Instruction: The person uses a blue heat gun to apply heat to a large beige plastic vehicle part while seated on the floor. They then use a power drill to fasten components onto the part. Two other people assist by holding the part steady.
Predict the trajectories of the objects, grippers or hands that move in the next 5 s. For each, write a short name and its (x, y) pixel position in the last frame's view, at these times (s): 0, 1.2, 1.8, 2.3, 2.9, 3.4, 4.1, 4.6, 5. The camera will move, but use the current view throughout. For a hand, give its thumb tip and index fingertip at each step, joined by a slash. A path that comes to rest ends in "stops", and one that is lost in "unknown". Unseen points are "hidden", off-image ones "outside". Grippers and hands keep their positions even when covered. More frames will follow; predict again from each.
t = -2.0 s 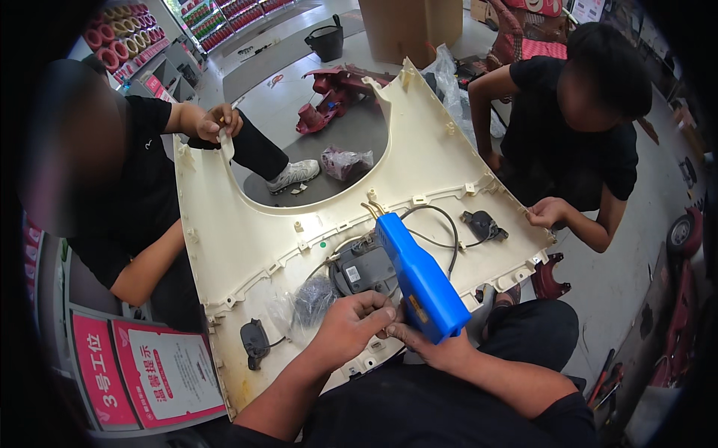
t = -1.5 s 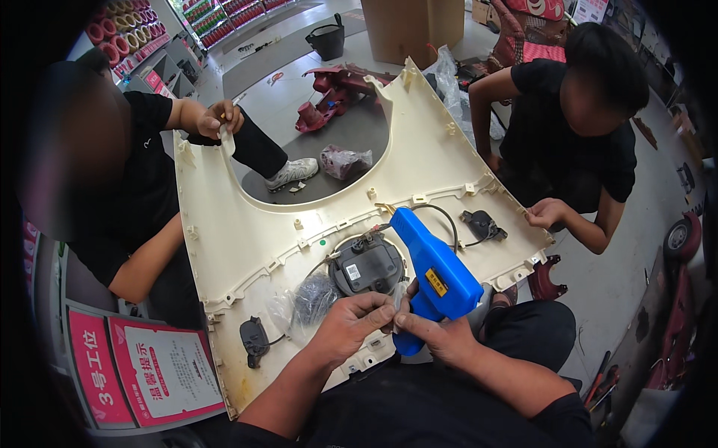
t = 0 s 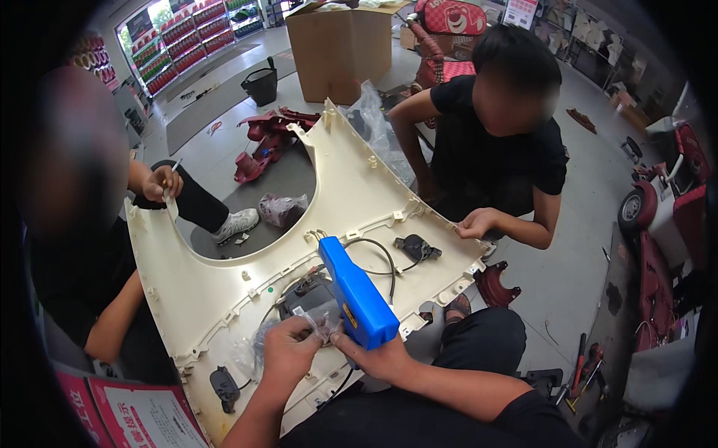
small clear bag of staples: (322, 321) (327, 331) (325, 338) (324, 333) (323, 336) (329, 341) (331, 339) (357, 332) (355, 337)
left hand: (326, 333)/(324, 323) (325, 338)/(327, 329) (328, 344)/(328, 333) (325, 341)/(324, 331) (310, 344)/(309, 335) (315, 352)/(317, 343) (290, 330)/(299, 330) (286, 323)/(296, 322) (299, 364)/(305, 361)
right hand: (333, 335)/(342, 327) (348, 334)/(348, 308) (344, 345)/(342, 311) (345, 341)/(340, 311) (345, 333)/(338, 319) (340, 343)/(331, 323) (353, 340)/(332, 322) (363, 331)/(341, 312) (359, 329)/(340, 313)

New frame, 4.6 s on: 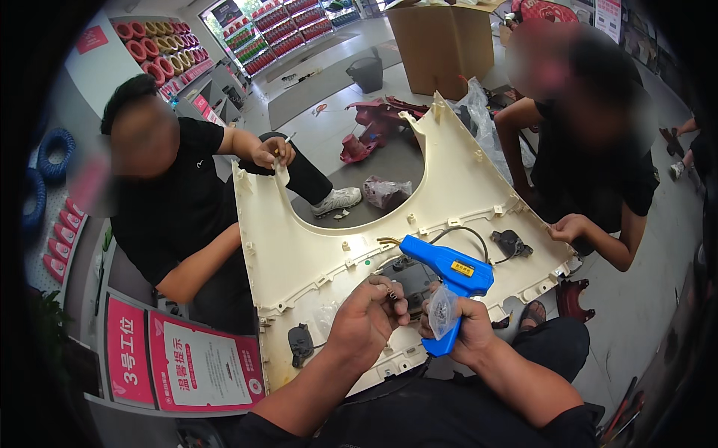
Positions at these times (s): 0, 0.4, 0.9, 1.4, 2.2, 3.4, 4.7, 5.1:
blue heat gun: (454, 272) (448, 272) (450, 287) (441, 278) (436, 292) (451, 286) (466, 305) (454, 311)
small clear bag of staples: (441, 310) (438, 316) (430, 333) (368, 327) stops
small wavy metal staple: (394, 296) hidden hidden hidden (401, 327) (411, 329) (416, 338) (414, 340)
left hand: (380, 288)/(390, 289) (385, 325)/(391, 324) (413, 374)/(413, 369) (365, 344)/(364, 341) (396, 324)/(394, 324) (408, 336)/(408, 329) (404, 335)/(413, 341) (408, 341)/(409, 343)
right hand: (448, 309)/(431, 289) (444, 308)/(429, 291) (440, 328)/(435, 308) (422, 319)/(422, 287) (403, 331)/(410, 307) (417, 326)/(425, 305) (424, 334)/(425, 326) (415, 346)/(421, 329)

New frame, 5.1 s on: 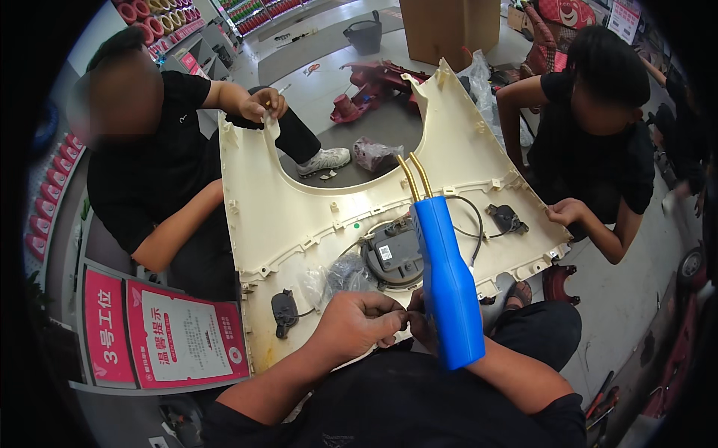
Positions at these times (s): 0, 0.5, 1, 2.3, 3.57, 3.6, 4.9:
blue heat gun: (450, 286) (464, 312) (450, 327) (432, 334) (431, 336) (435, 337) (440, 314)
small wavy metal staple: (407, 315) (322, 250) (302, 280) (314, 263) (308, 283) (309, 284) (304, 281)
left hand: (402, 317)/(402, 318) (296, 242)/(313, 250) (292, 277)/(298, 281) (304, 259)/(309, 263) (303, 279)/(304, 283) (302, 279)/(303, 282) (293, 280)/(296, 282)
right hand: (406, 321)/(414, 303) (434, 345)/(436, 327) (436, 342)/(442, 325) (426, 338)/(422, 320) (421, 342)/(430, 335) (421, 342)/(433, 335) (426, 349)/(422, 336)

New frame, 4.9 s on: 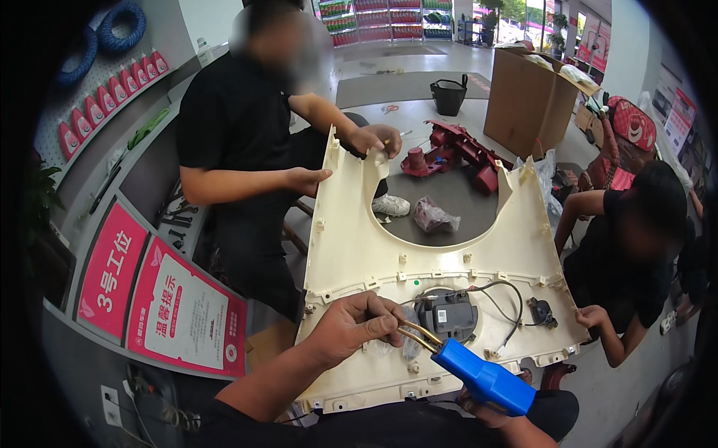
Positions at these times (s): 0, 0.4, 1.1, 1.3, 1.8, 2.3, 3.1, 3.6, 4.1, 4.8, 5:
blue heat gun: (485, 379) (483, 372) (458, 370) (459, 356) (496, 312) (508, 342) (488, 330) (490, 316) (490, 318) (490, 341) (489, 345)
left hand: (389, 322)/(387, 323) (387, 320)/(387, 319) (387, 317)/(391, 306) (365, 295)/(376, 293) (408, 251)/(409, 242) (406, 283)/(409, 269) (394, 278)/(399, 273) (396, 275)/(400, 274) (398, 277)/(403, 275) (396, 280)/(403, 274) (393, 281)/(401, 276)
right hand: (462, 406)/(463, 394) (461, 407)/(461, 393) (446, 404)/(439, 392) (445, 395)/(440, 382) (475, 328)/(465, 324) (486, 353)/(477, 341) (464, 343)/(455, 340) (465, 341)/(457, 337) (463, 341)/(454, 338) (469, 355)/(457, 344) (467, 362)/(455, 350)

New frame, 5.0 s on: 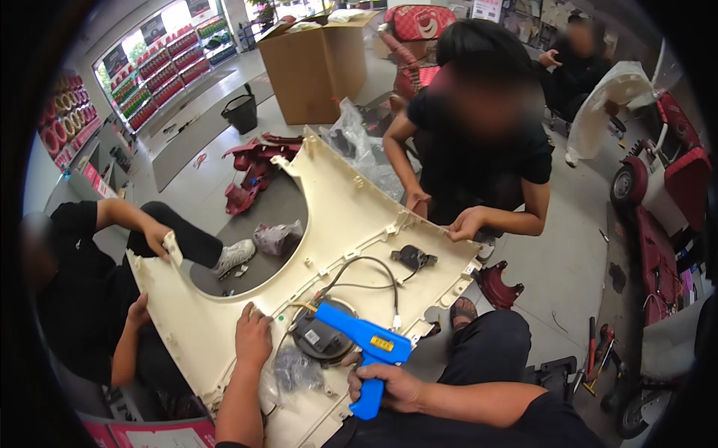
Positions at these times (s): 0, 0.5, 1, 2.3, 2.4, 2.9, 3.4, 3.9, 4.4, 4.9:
blue heat gun: (370, 340) (368, 343) (356, 339) (353, 334) stops
right hand: (358, 372)/(342, 365) (356, 373)/(340, 366) (345, 369)/(333, 364) (340, 365)/(330, 366) stops

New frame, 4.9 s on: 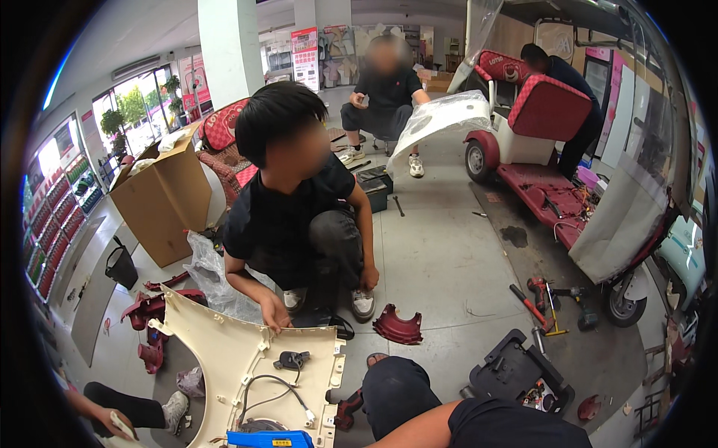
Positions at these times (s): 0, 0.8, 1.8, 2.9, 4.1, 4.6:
blue heat gun: (274, 440) (283, 436) (275, 441) hidden outside outside
large beige plastic vehicle panel: (228, 408) (228, 408) (228, 408) (228, 408) (228, 408) (232, 391)
plastic bag of dark metal pieces: outside outside outside outside outside (255, 434)
left hand: outside (211, 433)/(210, 423) outside outside outside outside

